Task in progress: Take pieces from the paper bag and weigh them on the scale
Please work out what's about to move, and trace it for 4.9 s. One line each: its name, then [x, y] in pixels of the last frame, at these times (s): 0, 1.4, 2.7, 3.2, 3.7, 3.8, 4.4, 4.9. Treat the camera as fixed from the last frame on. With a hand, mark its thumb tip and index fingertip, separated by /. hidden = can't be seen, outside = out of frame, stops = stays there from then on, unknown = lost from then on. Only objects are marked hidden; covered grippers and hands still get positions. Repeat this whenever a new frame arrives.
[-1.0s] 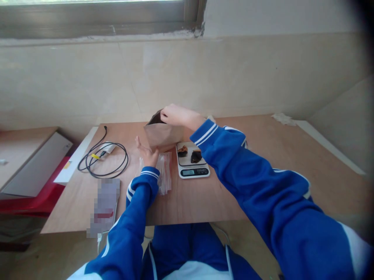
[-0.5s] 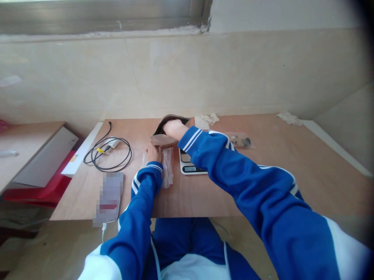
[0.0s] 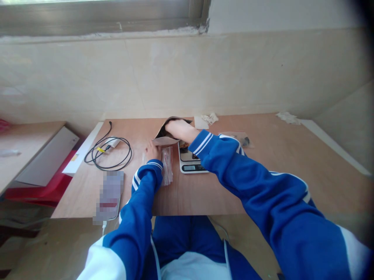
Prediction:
brown paper bag: [168, 135] [164, 122] stops
clear zip plastic bag: [167, 166] [167, 166] [167, 166] [167, 166] [167, 166] [167, 166] [176, 167] [178, 172]
left hand: [159, 146]/[155, 140] [156, 141]/[152, 139] [159, 142]/[154, 138] [151, 143]/[147, 138] [150, 155]/[157, 158] [149, 157]/[156, 161] [162, 158]/[170, 159] [168, 172]/[172, 165]
right hand: [170, 130]/[167, 130] [201, 137]/[202, 136] [229, 164]/[223, 167] [213, 138]/[205, 139] [213, 171]/[206, 171] [206, 173]/[199, 172] [186, 171]/[183, 172] [192, 171]/[190, 172]

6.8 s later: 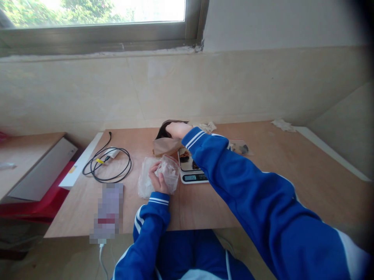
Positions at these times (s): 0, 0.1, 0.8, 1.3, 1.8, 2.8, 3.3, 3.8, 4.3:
brown paper bag: [167, 140] [167, 140] [165, 131] stops
pale round piece with dark stripe: hidden hidden [176, 107] [220, 166] [223, 175] hidden hidden hidden hidden
tan dried peel piece: hidden hidden hidden hidden hidden [201, 158] [204, 160] [222, 159] [222, 159]
right hand: [159, 138]/[164, 137] [159, 139]/[165, 137] [182, 113]/[182, 105] [227, 168]/[222, 165] [225, 171]/[222, 172] [215, 162]/[211, 163] [210, 159]/[209, 158] [196, 156]/[195, 153] [198, 153]/[197, 151]

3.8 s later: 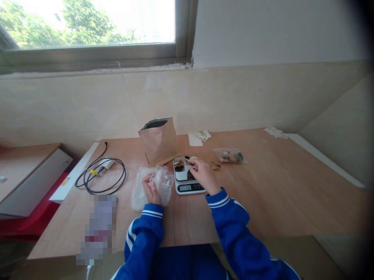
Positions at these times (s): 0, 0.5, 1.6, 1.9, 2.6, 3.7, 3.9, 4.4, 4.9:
tan dried peel piece: [215, 166] [215, 166] [215, 166] [215, 166] [215, 166] [215, 166] [215, 166] [212, 165] [182, 174]
right hand: [191, 165]/[190, 163] [193, 163]/[192, 161] [179, 166]/[178, 160] [197, 166]/[194, 163] [226, 184]/[222, 180] [222, 182]/[222, 174] [219, 175]/[220, 168] [211, 168]/[214, 161] [185, 178]/[181, 169]

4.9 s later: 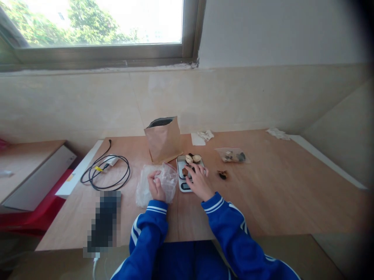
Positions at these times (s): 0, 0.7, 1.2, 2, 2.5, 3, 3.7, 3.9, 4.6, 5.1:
brown paper bag: [163, 140] [163, 140] [163, 140] [162, 142] [169, 149] [167, 146] [165, 141] stops
tan dried peel piece: [186, 171] [186, 171] [186, 171] [186, 171] [186, 171] [186, 171] [186, 171] [185, 171] [213, 173] [215, 175]
left hand: [157, 179]/[158, 174] [156, 179]/[158, 174] [156, 179]/[158, 174] [156, 178]/[158, 173] [158, 178]/[160, 172] [161, 175]/[153, 166] [159, 175]/[155, 166] [159, 175]/[156, 167] [159, 176]/[159, 169] [159, 176]/[159, 169]
right hand: [188, 176]/[185, 167] [218, 183]/[221, 172] [218, 182]/[221, 172] [163, 131]/[157, 123] [169, 140]/[170, 141] unknown

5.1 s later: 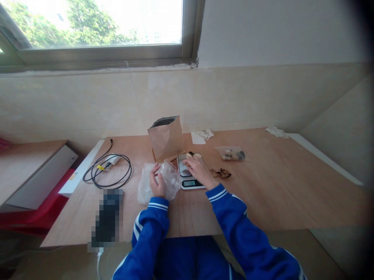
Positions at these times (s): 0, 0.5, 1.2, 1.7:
left hand: [160, 174]/[160, 168] [159, 174]/[160, 168] [174, 178]/[171, 169] [167, 180]/[166, 171]
right hand: [189, 166]/[182, 164] [186, 171]/[182, 166] [220, 187]/[214, 183] [208, 182]/[204, 180]

